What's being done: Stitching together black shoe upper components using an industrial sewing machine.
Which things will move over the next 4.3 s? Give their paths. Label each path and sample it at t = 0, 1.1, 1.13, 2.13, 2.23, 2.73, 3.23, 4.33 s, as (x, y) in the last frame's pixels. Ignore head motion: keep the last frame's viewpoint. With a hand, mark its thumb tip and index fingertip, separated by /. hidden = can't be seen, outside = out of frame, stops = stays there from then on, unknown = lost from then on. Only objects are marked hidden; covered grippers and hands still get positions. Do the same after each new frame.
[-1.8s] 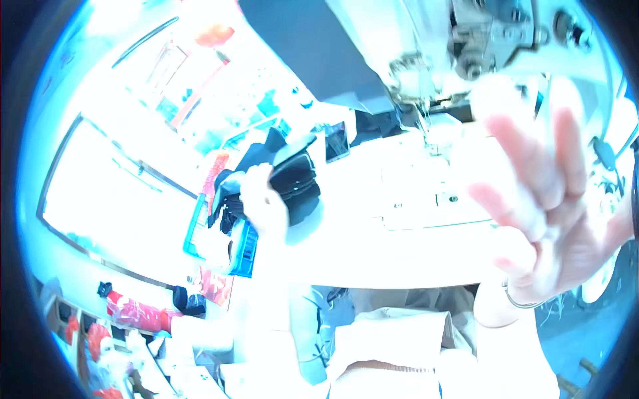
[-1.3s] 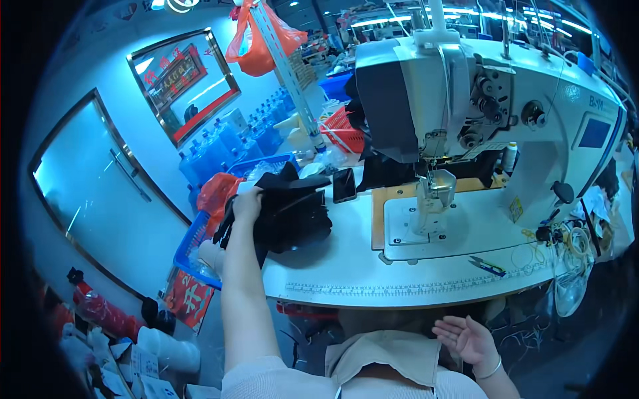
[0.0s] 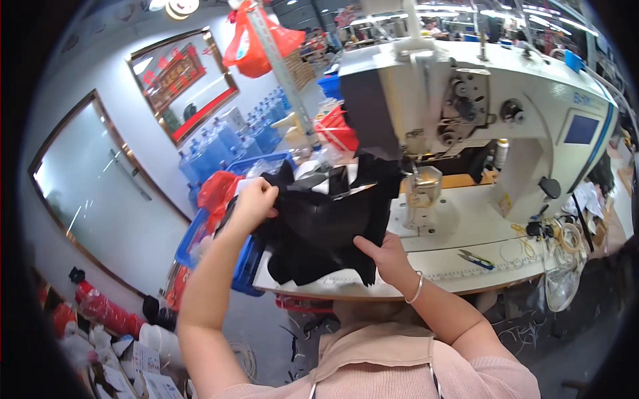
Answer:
black shoe upper: (321, 229) (380, 210) (380, 210) (378, 213) (387, 215) (371, 215) (374, 204) (373, 181)
left hand: (276, 192)/(272, 194) (410, 160)/(406, 159) (410, 161)/(404, 160) (401, 172)/(400, 158) (399, 193)/(395, 165) (408, 261)/(411, 243) (397, 255)/(413, 241) (399, 212)/(418, 200)
right hand: (357, 239)/(353, 235) (416, 181)/(406, 181) (416, 181)/(406, 181) (416, 201)/(409, 201) (420, 219)/(416, 219) (422, 236)/(412, 240) (437, 182)/(424, 168) (442, 183)/(428, 166)

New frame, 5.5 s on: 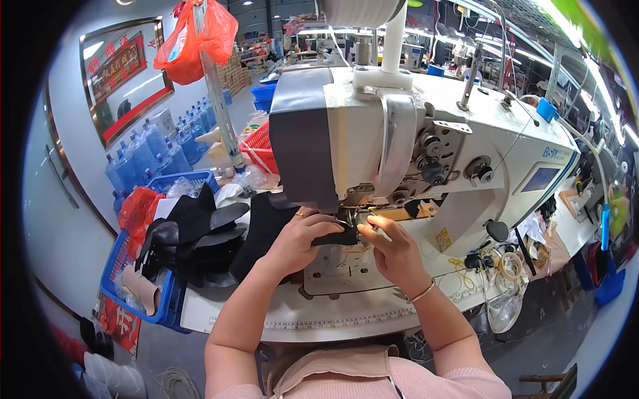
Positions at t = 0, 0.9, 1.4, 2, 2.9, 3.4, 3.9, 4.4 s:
black shoe upper: (272, 227) (259, 236) (230, 199) (276, 301) (330, 264) (324, 265) (317, 263) (313, 264)
left hand: (312, 243)/(338, 230) (313, 232)/(324, 215) (213, 181)/(212, 176) (253, 272)/(228, 238) (354, 229)/(353, 228) (346, 230)/(342, 221) (345, 232)/(343, 210) (339, 238)/(337, 208)
right hand: (379, 244)/(363, 228) (377, 256)/(362, 238) (277, 330)/(273, 300) (286, 310)/(280, 288) (357, 244)/(350, 249) (353, 236)/(346, 242) (349, 242)/(344, 245) (348, 263)/(349, 273)

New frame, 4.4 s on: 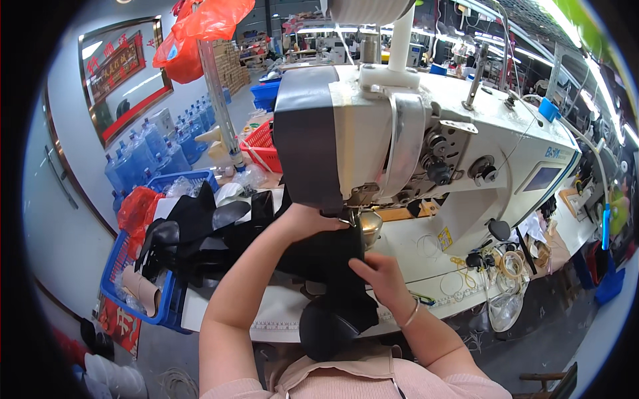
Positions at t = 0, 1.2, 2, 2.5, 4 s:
black shoe upper: (319, 261) (311, 245) (303, 235) (285, 228) (256, 57)
left hand: (346, 234)/(344, 204) (343, 338)/(354, 322) (351, 297)/(359, 279) (341, 268)/(357, 252) (278, 79)/(285, 74)
right hand: (354, 260)/(355, 270) (385, 242)/(369, 229) (387, 243)/(371, 231) (385, 245)/(369, 232) (371, 307)/(373, 299)

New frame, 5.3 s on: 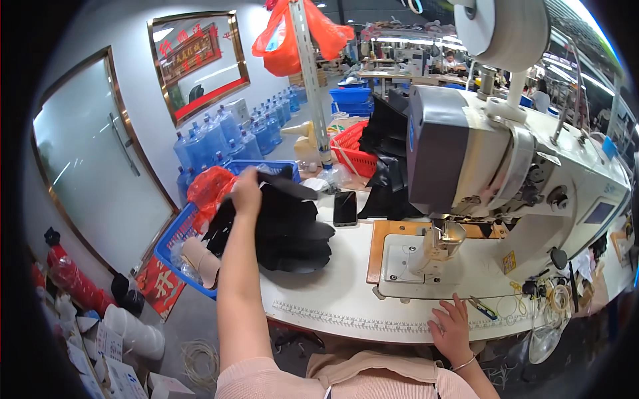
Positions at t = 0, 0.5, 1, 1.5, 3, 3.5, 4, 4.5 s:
black shoe upper: (275, 199) (253, 264) (328, 277) (387, 300) (415, 290) (414, 290) (411, 289) (393, 281)
left hand: (253, 176)/(252, 175) (205, 201)/(214, 187) (304, 223)/(315, 218) (417, 245)/(412, 251) (443, 207)/(443, 211) (446, 217)/(450, 211) (440, 213)/(445, 206) (388, 264)/(386, 243)
right hand: (433, 324)/(436, 313) (386, 297)/(358, 298) (420, 280)/(412, 273) (423, 260)/(414, 257) (464, 227)/(453, 230) (460, 238)/(453, 239) (456, 237)/(449, 236) (451, 297)/(448, 299)

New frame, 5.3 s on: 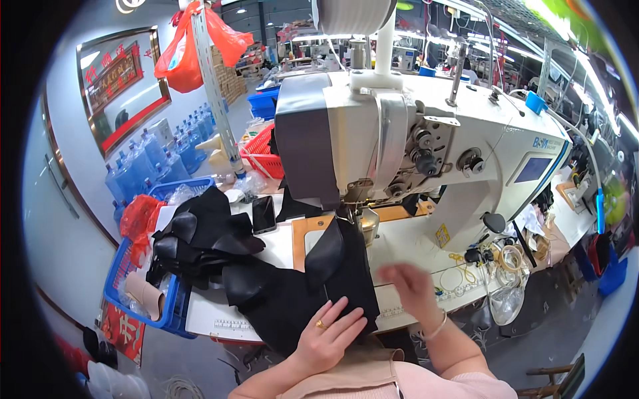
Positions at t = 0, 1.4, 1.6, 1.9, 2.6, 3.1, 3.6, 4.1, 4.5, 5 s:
black shoe upper: (305, 289) (317, 254) (308, 250) (295, 257) (288, 258) (289, 249) (287, 257) (256, 234) (318, 293) (325, 254)
left hand: (348, 333)/(361, 320) (355, 285)/(363, 270) (349, 268)/(362, 255) (339, 256)/(356, 244) (329, 238)/(350, 229) (335, 227)/(351, 223) (335, 225)/(334, 211) (205, 228)/(203, 216) (326, 249)/(319, 230) (355, 218)/(352, 215)
right hand: (386, 276)/(379, 274) (384, 227)/(369, 216) (386, 227)/(370, 215) (386, 230)/(368, 217) (385, 235)/(366, 220) (382, 226)/(367, 214) (371, 261)/(365, 245) (310, 289)/(311, 280) (342, 261)/(339, 255) (365, 232)/(356, 231)

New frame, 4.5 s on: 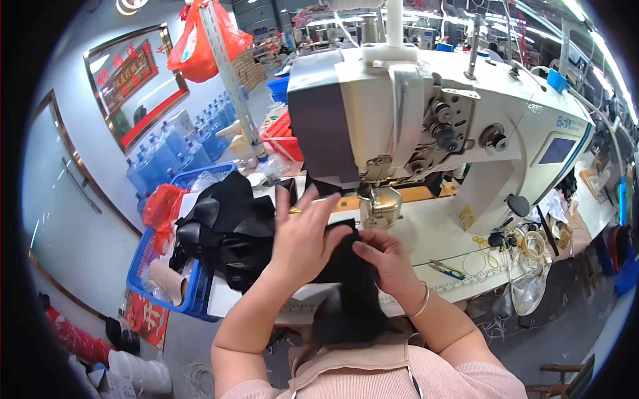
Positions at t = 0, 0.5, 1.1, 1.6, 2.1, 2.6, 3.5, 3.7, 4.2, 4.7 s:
black shoe upper: (334, 274) (343, 235) (341, 231) (333, 233) (321, 244) (317, 237) (329, 219) (327, 220) (315, 218) (299, 223)
left hand: (342, 229)/(335, 210) (373, 198)/(370, 195) (370, 201)/(368, 191) (363, 201)/(363, 183) (344, 311)/(361, 296) (341, 314)/(357, 302) (366, 275)/(381, 256) (366, 264)/(379, 245) (362, 250)/(376, 229) (356, 224)/(370, 205)
right hand: (358, 242)/(356, 235) (383, 212)/(374, 211) (377, 212)/(370, 213) (370, 235)/(368, 239) (366, 295)/(365, 293) (395, 219)/(379, 206) (404, 210)/(387, 200) (403, 212)/(387, 201) (403, 215)/(386, 202) (401, 218)/(384, 204)

